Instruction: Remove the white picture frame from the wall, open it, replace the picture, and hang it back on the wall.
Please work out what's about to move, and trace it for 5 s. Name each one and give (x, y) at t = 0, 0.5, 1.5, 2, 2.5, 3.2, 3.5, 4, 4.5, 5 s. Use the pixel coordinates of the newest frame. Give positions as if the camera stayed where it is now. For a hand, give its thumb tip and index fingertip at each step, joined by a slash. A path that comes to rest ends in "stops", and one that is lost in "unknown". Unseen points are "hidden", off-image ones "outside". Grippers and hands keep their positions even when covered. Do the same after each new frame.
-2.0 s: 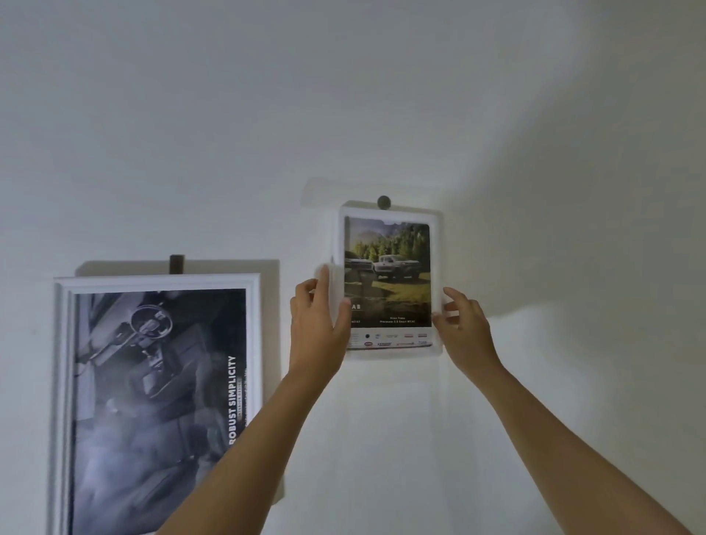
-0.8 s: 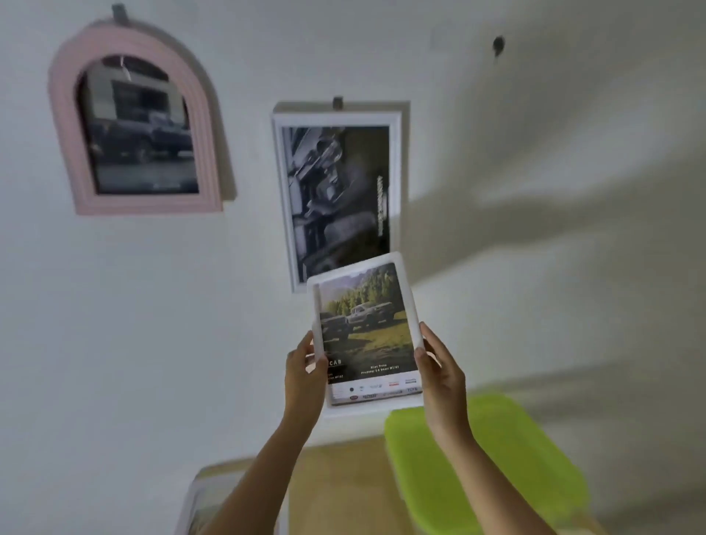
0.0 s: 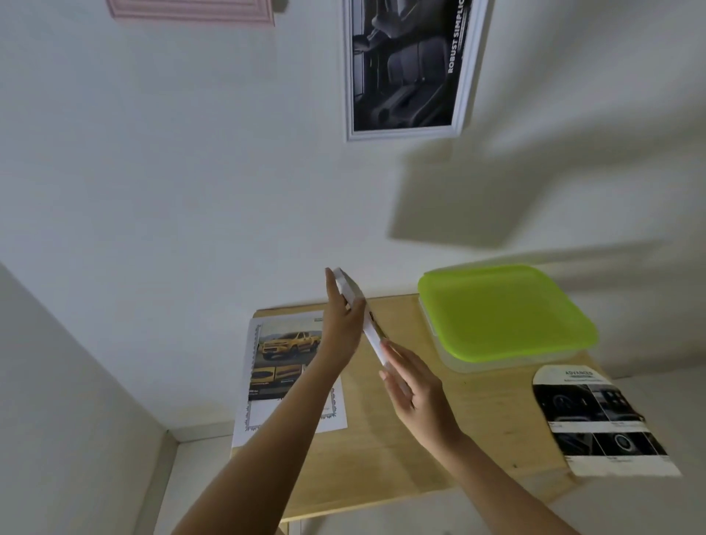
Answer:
small white picture frame: (367, 323) (368, 368) (388, 416) (384, 416) (383, 411) (377, 405) (376, 405) (375, 405) (374, 429) (368, 441)
brown backing board: hidden (371, 365) (387, 419) (383, 419) (382, 415) (377, 415) (376, 413) (376, 411) (394, 425) (419, 438)
left hand: (362, 300)/(326, 269) (322, 333)/(316, 312) (361, 400)/(340, 379) (360, 403)/(336, 383) (394, 466)/(342, 411) (392, 460)/(332, 411) (391, 459)/(332, 410) (392, 459)/(331, 410) (385, 489)/(330, 429) (379, 506)/(322, 442)
right hand: (385, 368)/(382, 338) (412, 358)/(411, 339) (422, 420)/(426, 393) (414, 413)/(419, 385) (390, 375)/(398, 356) (378, 375)/(393, 351) (378, 374)/(393, 349) (394, 383)/(399, 357) (422, 401)/(423, 381) (461, 442)/(461, 424)

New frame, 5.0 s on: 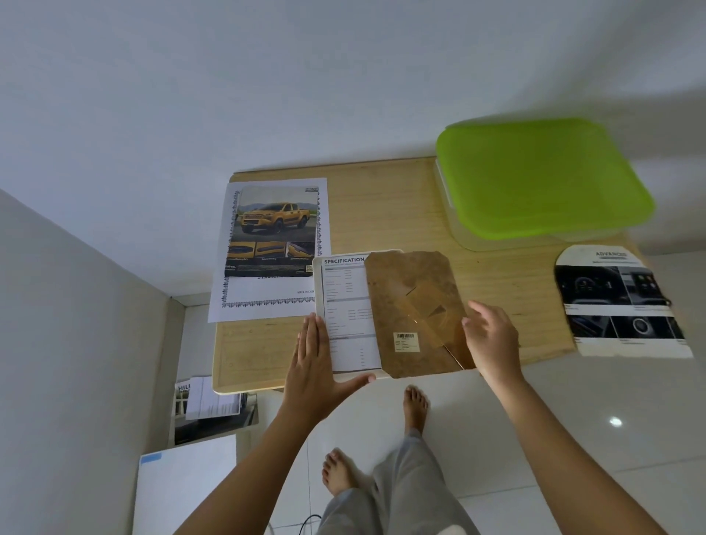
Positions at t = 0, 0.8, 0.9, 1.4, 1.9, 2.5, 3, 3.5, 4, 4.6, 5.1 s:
brown backing board: (419, 312) (466, 317) (474, 314) stops
silver truck picture with specification table on back: (353, 314) (353, 314) (353, 314) (353, 314) (353, 314) (370, 303) (368, 309) (379, 304) (582, 300) (618, 308) (595, 311)
left hand: (374, 376)/(314, 315) (372, 376)/(314, 314) (372, 376)/(314, 314) (362, 349)/(319, 303) (354, 334)/(319, 301) (351, 338)/(319, 306) (352, 339)/(318, 306) (351, 322)/(331, 296) (541, 317)/(522, 286) (618, 326)/(607, 296) (612, 320)/(602, 293)
right hand: (466, 319)/(469, 301) (441, 324)/(455, 291) (446, 320)/(461, 288) (445, 297)/(456, 274) (374, 283)/(388, 250) (372, 287)/(388, 253) (393, 316)/(401, 283) (390, 317)/(409, 278) (628, 323)/(641, 282) (695, 321)/(683, 296) (685, 323)/(674, 302)

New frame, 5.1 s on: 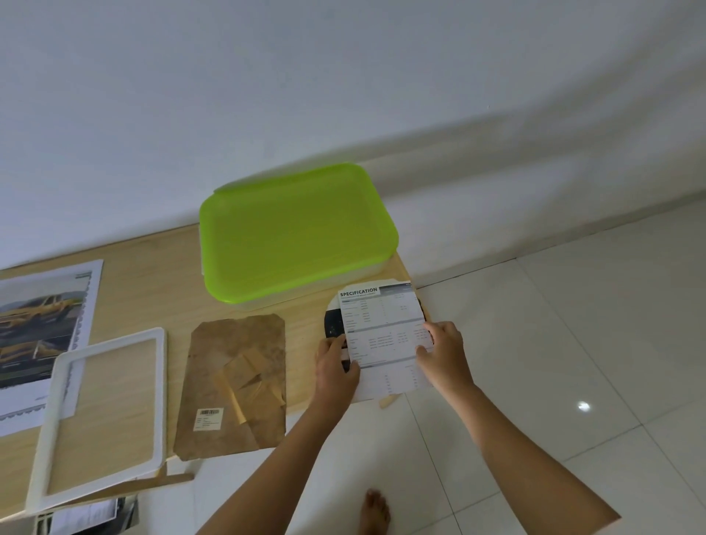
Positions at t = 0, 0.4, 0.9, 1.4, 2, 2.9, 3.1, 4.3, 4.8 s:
yellow truck picture with safety page on back: (33, 328) (33, 328) (33, 328) (33, 328) (26, 336) outside outside (85, 415) (107, 419)
left hand: (352, 360)/(347, 333) (219, 349)/(214, 330) outside outside (3, 369)/outside outside outside outside/(14, 403) (47, 447)/(49, 417)
right hand: (423, 347)/(421, 326) (267, 343)/(275, 318) (47, 326)/(64, 295) (20, 326)/(61, 269) (34, 328)/(54, 289) outside outside (140, 389)/(142, 352) (148, 397)/(157, 363)

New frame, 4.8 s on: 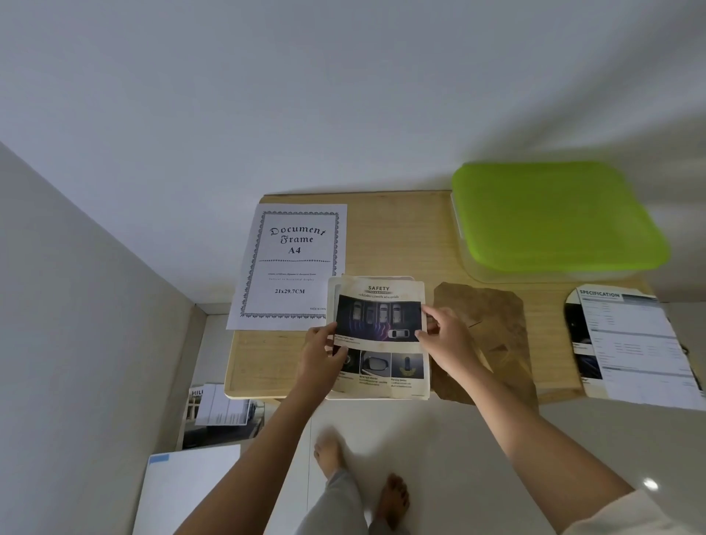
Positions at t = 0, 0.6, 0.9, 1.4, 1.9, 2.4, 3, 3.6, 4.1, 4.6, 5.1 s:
brown backing board: (483, 343) (483, 343) (483, 343) (483, 343) (483, 343) (483, 343) (469, 349) (492, 359) (395, 355) (376, 347) (374, 345)
left hand: (345, 346)/(340, 322) (348, 363)/(335, 335) (348, 366)/(334, 338) (347, 365)/(330, 334) (341, 357)/(327, 328) (349, 336)/(337, 309) (465, 328)/(439, 301) (477, 330)/(451, 304) (371, 326)/(351, 299) (345, 327)/(327, 299) (353, 325)/(327, 294)
right hand: (419, 330)/(423, 303) (402, 332)/(413, 302) (393, 334)/(405, 303) (389, 344)/(402, 311) (386, 339)/(397, 307) (398, 339)/(404, 309) (515, 343)/(528, 321) (544, 337)/(551, 324) (438, 333)/(448, 321) (411, 319)/(416, 307) (403, 326)/(413, 300)

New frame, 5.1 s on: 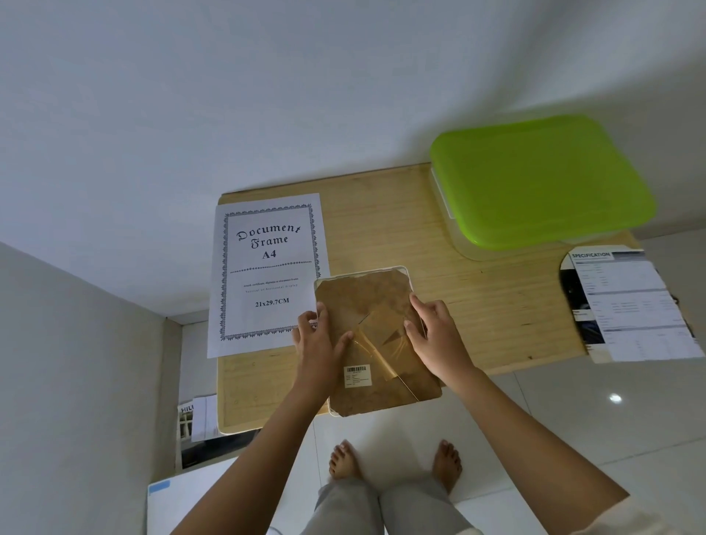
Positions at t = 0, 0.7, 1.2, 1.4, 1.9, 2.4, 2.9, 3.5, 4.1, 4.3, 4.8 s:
left hand: (353, 327)/(319, 298) (342, 343)/(317, 313) (345, 335)/(323, 311) (346, 333)/(323, 309) (354, 335)/(320, 294) (355, 334)/(320, 294) (349, 340)/(320, 308) (365, 377)/(329, 329) (365, 382)/(327, 335) (364, 382)/(327, 334) (361, 372)/(326, 330)
right hand: (406, 320)/(412, 290) (393, 359)/(412, 309) (389, 348)/(408, 302) (387, 344)/(407, 300) (385, 349)/(407, 294) (385, 351)/(404, 283) (394, 356)/(410, 298) (401, 366)/(413, 307) (402, 359)/(425, 319) (402, 353)/(423, 313) (410, 340)/(423, 306)

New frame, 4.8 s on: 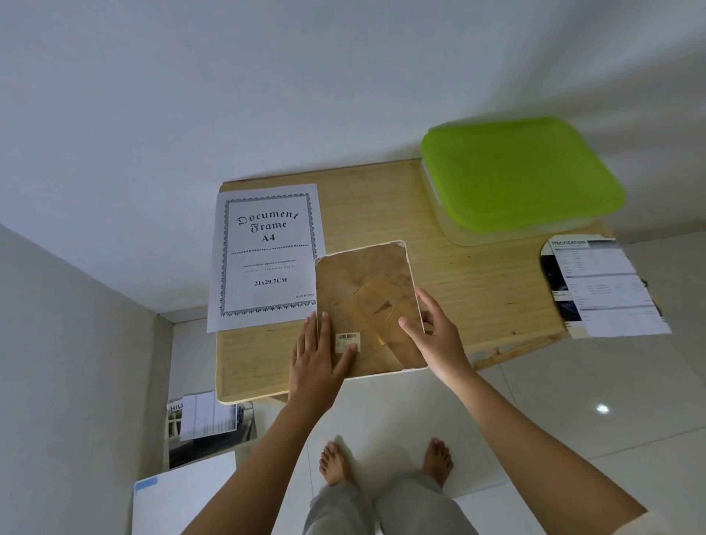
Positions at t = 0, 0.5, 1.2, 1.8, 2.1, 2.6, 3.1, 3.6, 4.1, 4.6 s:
small white picture frame: (370, 309) (382, 239) (362, 219) (428, 162) outside outside hidden hidden outside outside
brown backing board: (370, 309) (379, 244) hidden hidden hidden hidden hidden hidden hidden hidden
yellow truck picture with safety page on back: hidden hidden (366, 215) (428, 160) outside outside hidden hidden outside outside
left hand: (356, 345)/(322, 310) (392, 198)/(360, 167) (344, 193)/(331, 152) (366, 118)/(363, 93) outside outside unknown
right hand: (401, 317)/(414, 286) (402, 248)/(401, 210) (355, 268)/(359, 222) (480, 168)/(486, 126) (644, 16)/outside outside unknown

